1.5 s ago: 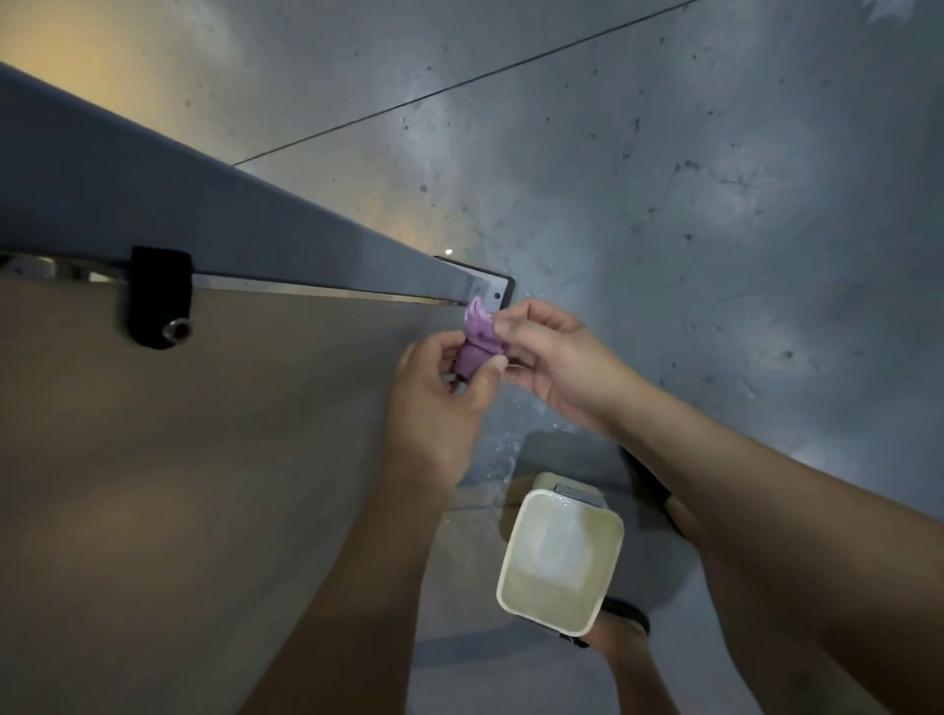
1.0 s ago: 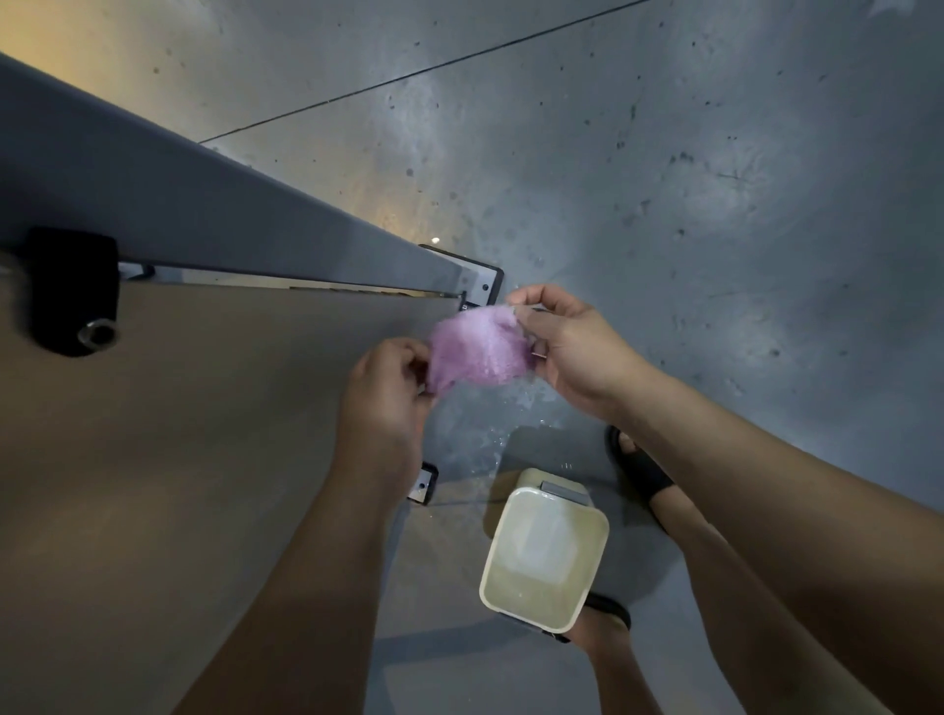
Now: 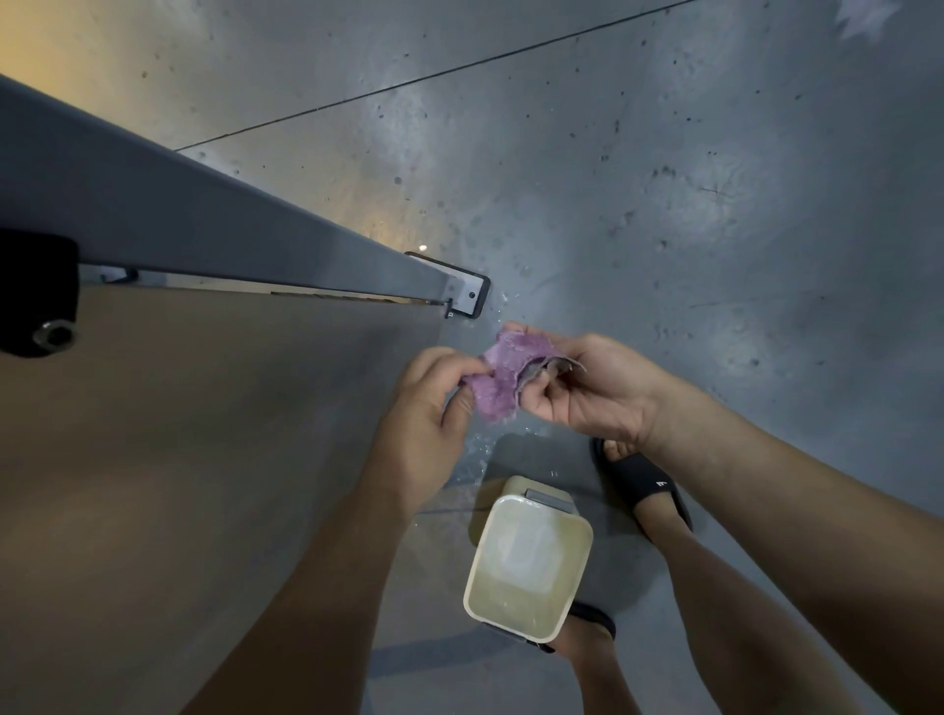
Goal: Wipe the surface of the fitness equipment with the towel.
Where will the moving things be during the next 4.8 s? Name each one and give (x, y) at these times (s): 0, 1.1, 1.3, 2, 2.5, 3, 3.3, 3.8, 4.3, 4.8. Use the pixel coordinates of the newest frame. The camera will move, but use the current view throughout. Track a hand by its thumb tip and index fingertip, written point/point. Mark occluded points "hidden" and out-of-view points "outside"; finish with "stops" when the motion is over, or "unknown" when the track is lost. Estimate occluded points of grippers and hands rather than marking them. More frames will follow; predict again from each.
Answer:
small grey and purple towel: (504, 372) (480, 380) (480, 374) (491, 393) (509, 347) (507, 349) (514, 357) (503, 375) (451, 317) (387, 261)
left hand: (466, 384)/(485, 362) (466, 417)/(476, 352) (466, 400)/(455, 346) (466, 376)/(498, 349) (424, 344)/(454, 347) (446, 361)/(458, 346) (473, 378)/(472, 337) (489, 358)/(483, 388) (428, 339)/(431, 335) (375, 385)/(396, 376)
right hand: (522, 353)/(508, 322) (518, 366)/(513, 337) (516, 371)/(526, 364) (540, 374)/(501, 334) (527, 342)/(515, 347) (570, 316)/(569, 314) (560, 358)/(541, 306) (513, 361)/(541, 376) (454, 320)/(449, 311) (388, 263)/(379, 293)

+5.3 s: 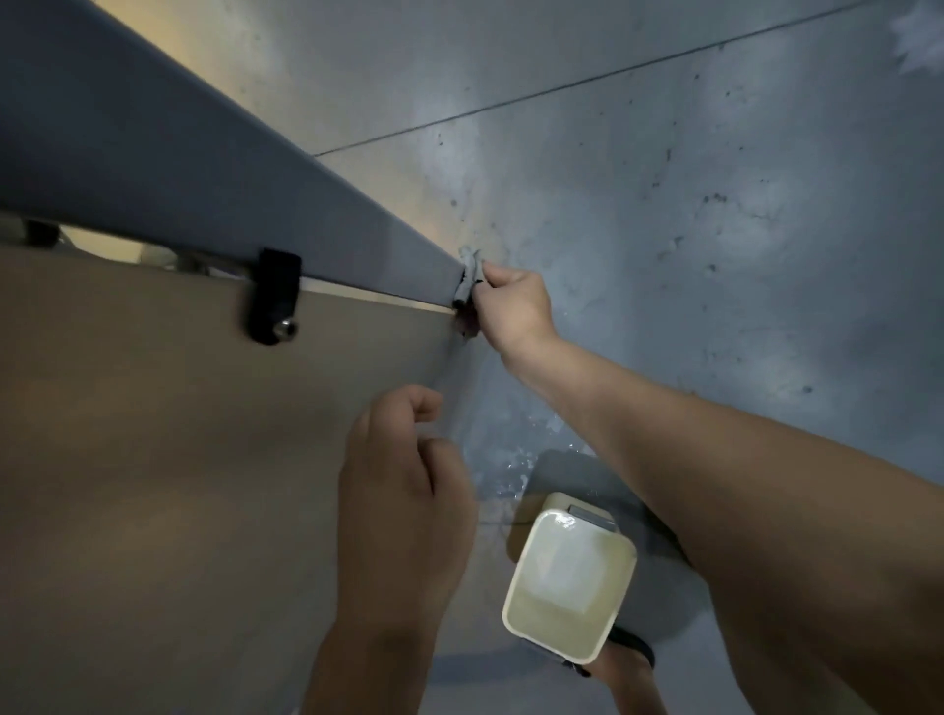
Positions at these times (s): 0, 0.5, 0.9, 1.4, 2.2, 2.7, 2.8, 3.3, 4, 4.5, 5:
small grey and purple towel: (468, 286) (258, 186) hidden hidden hidden hidden hidden hidden hidden hidden hidden
right hand: (465, 263)/(450, 271) (241, 77)/(257, 191) unknown

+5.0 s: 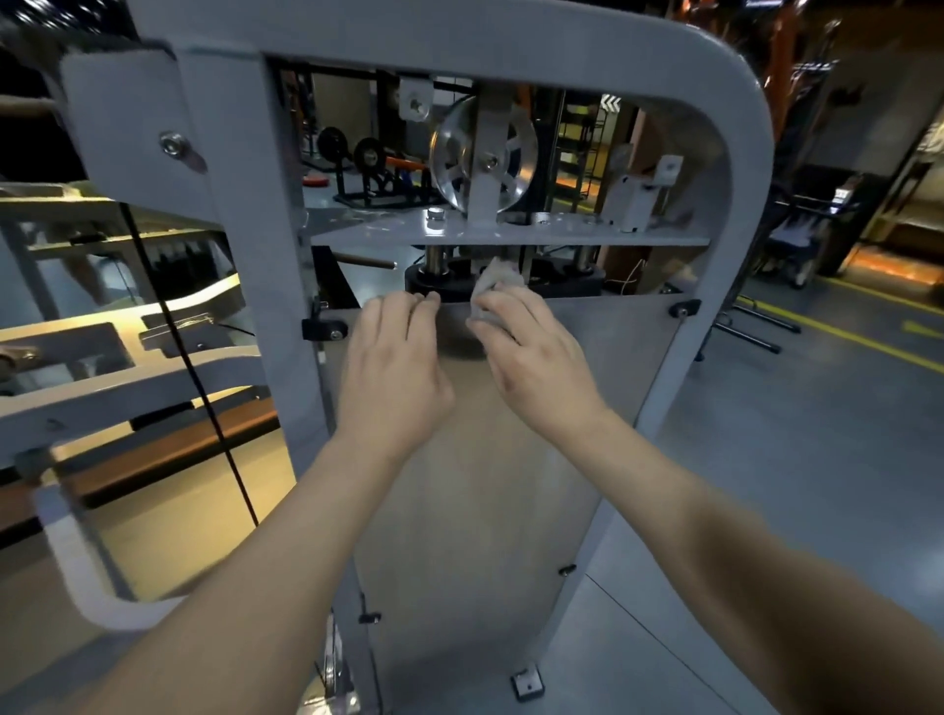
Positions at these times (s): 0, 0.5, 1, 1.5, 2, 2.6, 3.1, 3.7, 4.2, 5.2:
small grey and purple towel: (496, 286) (643, 283) (656, 320) (633, 474) (606, 500) (642, 490) (716, 565) (772, 503) (796, 345) (731, 198)
left hand: (414, 352)/(417, 297) (494, 371)/(482, 303) (554, 400)/(546, 369) (646, 488)/(614, 463) (582, 486)/(576, 513) (617, 482)/(612, 479) (721, 573)/(710, 579) (780, 497)/(786, 502) (796, 322)/(794, 332) (782, 167)/(770, 207)
right hand: (499, 335)/(483, 321) (645, 325)/(628, 314) (666, 362)/(652, 355) (638, 471)/(636, 465) (613, 454)/(616, 469) (643, 466)/(620, 430) (686, 523)/(679, 503) (744, 486)/(748, 487) (784, 338)/(780, 321) (734, 180)/(717, 188)

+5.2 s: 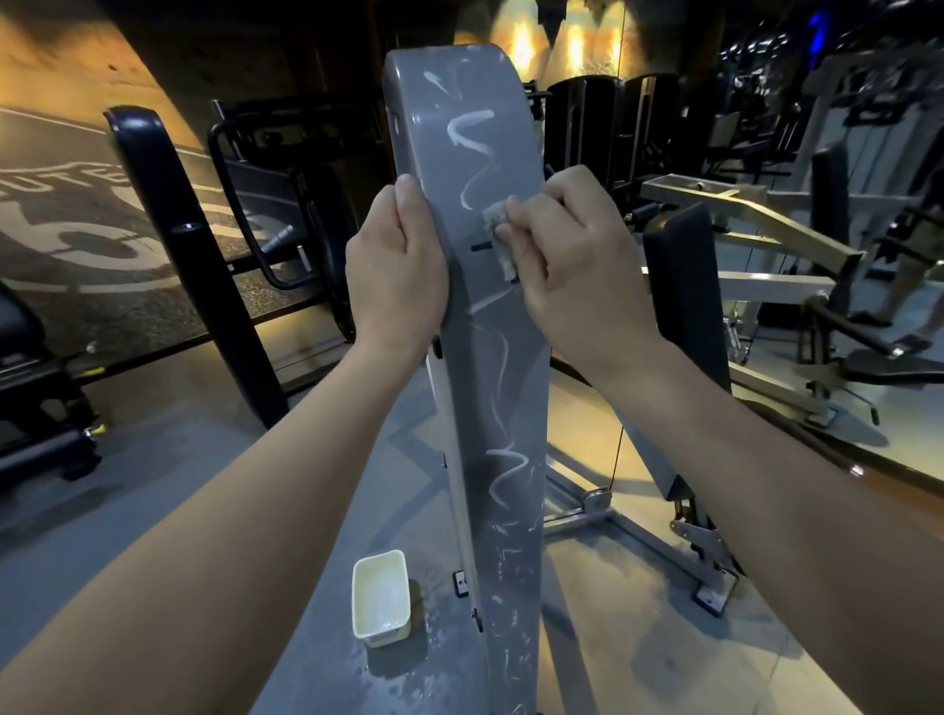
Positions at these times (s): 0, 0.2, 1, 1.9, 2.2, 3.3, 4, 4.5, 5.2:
small grey and purple towel: (501, 239) (508, 260) (504, 239) (528, 276) (524, 245) (487, 318) (478, 308) (483, 336) (485, 271)
left hand: (401, 180)/(420, 240) (397, 190)/(421, 241) (398, 198)/(421, 247) (398, 200)/(418, 251) (403, 198)/(423, 245) (410, 377)/(423, 339) (454, 381)/(452, 374) (419, 396)/(452, 374) (412, 408)/(453, 374)
right hand: (523, 215)/(528, 226) (529, 239)/(522, 234) (529, 218)/(535, 217) (542, 275)/(535, 284) (541, 253)/(543, 222) (530, 327)/(497, 299) (523, 304)/(487, 287) (529, 310)/(488, 321) (542, 272)/(495, 260)

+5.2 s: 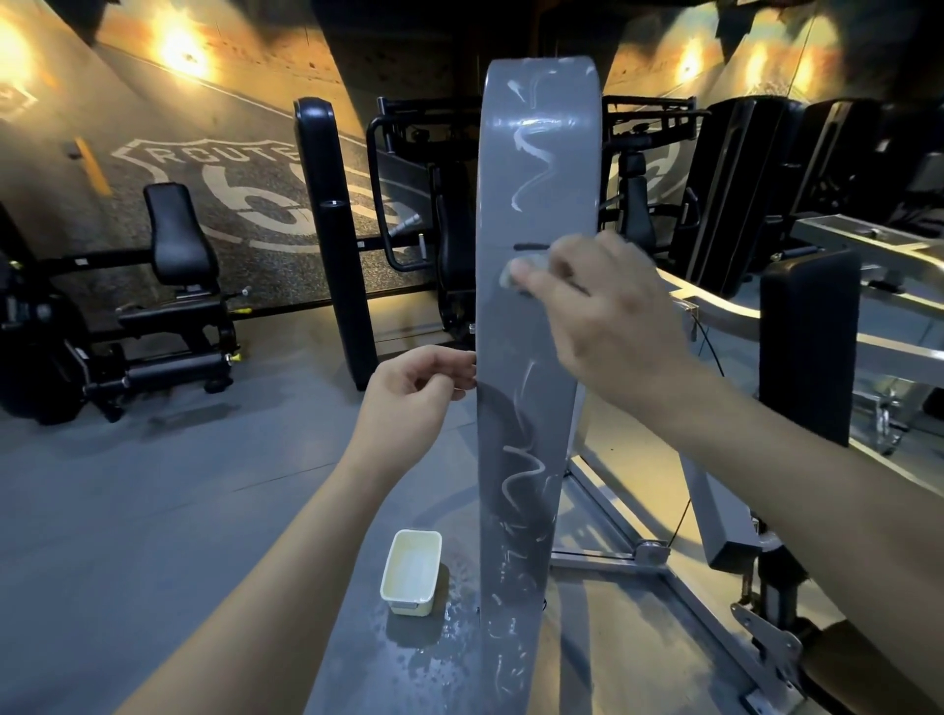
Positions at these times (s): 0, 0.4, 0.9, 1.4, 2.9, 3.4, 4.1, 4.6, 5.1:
small grey and purple towel: (519, 271) (522, 235) (501, 399) (522, 377) (528, 418) (524, 442) (509, 478) (509, 488) (503, 475)
left hand: (433, 385)/(476, 362) (434, 383)/(475, 363) (430, 409)/(463, 392) (478, 390)/(478, 379) (481, 387)/(474, 395) (481, 386)/(475, 395) (472, 393)/(478, 392) (435, 453)/(455, 438) (467, 465)/(473, 461)
right hand: (576, 282)/(531, 262) (566, 245)/(531, 226) (538, 398)/(508, 391) (572, 377)/(529, 365) (552, 416)/(528, 403) (547, 431)/(529, 425) (526, 476)/(509, 464) (523, 480)/(516, 483) (520, 487)/(505, 470)

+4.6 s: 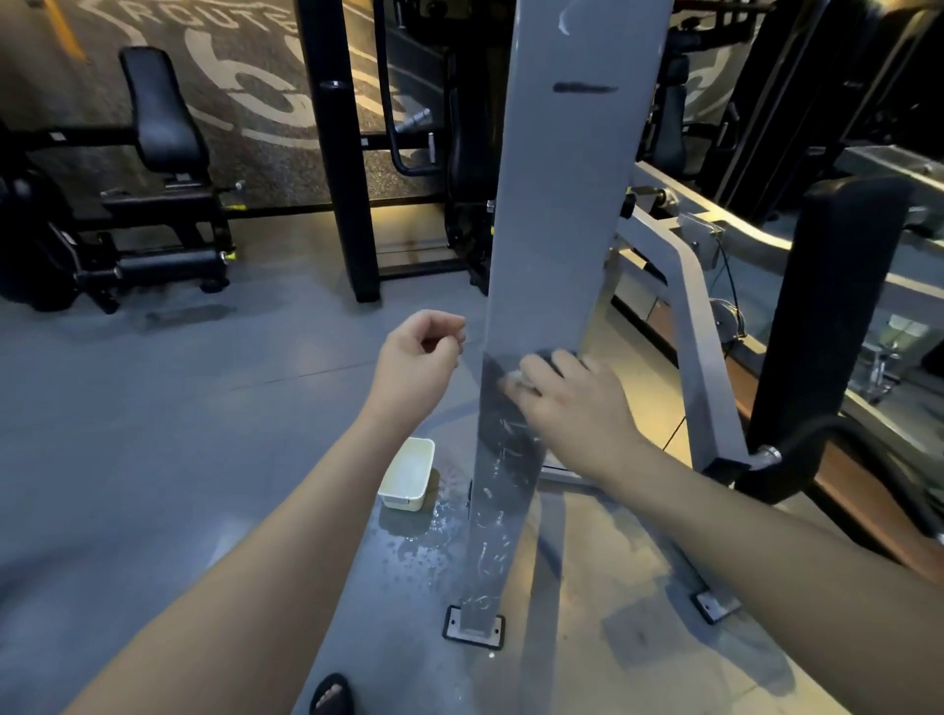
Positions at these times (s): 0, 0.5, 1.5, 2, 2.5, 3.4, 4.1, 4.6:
small grey and purple towel: (515, 382) (510, 369) (549, 384) (551, 415) (565, 308) (499, 333) (516, 276) (513, 318)
left hand: (441, 342)/(462, 327) (473, 357)/(480, 353) (486, 355)/(479, 362) (487, 354)/(478, 361) (486, 354)/(479, 361) (465, 375)/(483, 360) (438, 370)/(461, 367) (477, 329)/(480, 338)
right hand: (530, 375)/(523, 378) (527, 381)/(512, 364) (564, 390)/(563, 376) (560, 426)/(556, 410) (562, 315)/(583, 328) (528, 353)/(506, 323) (546, 307)/(517, 279) (535, 346)/(514, 308)

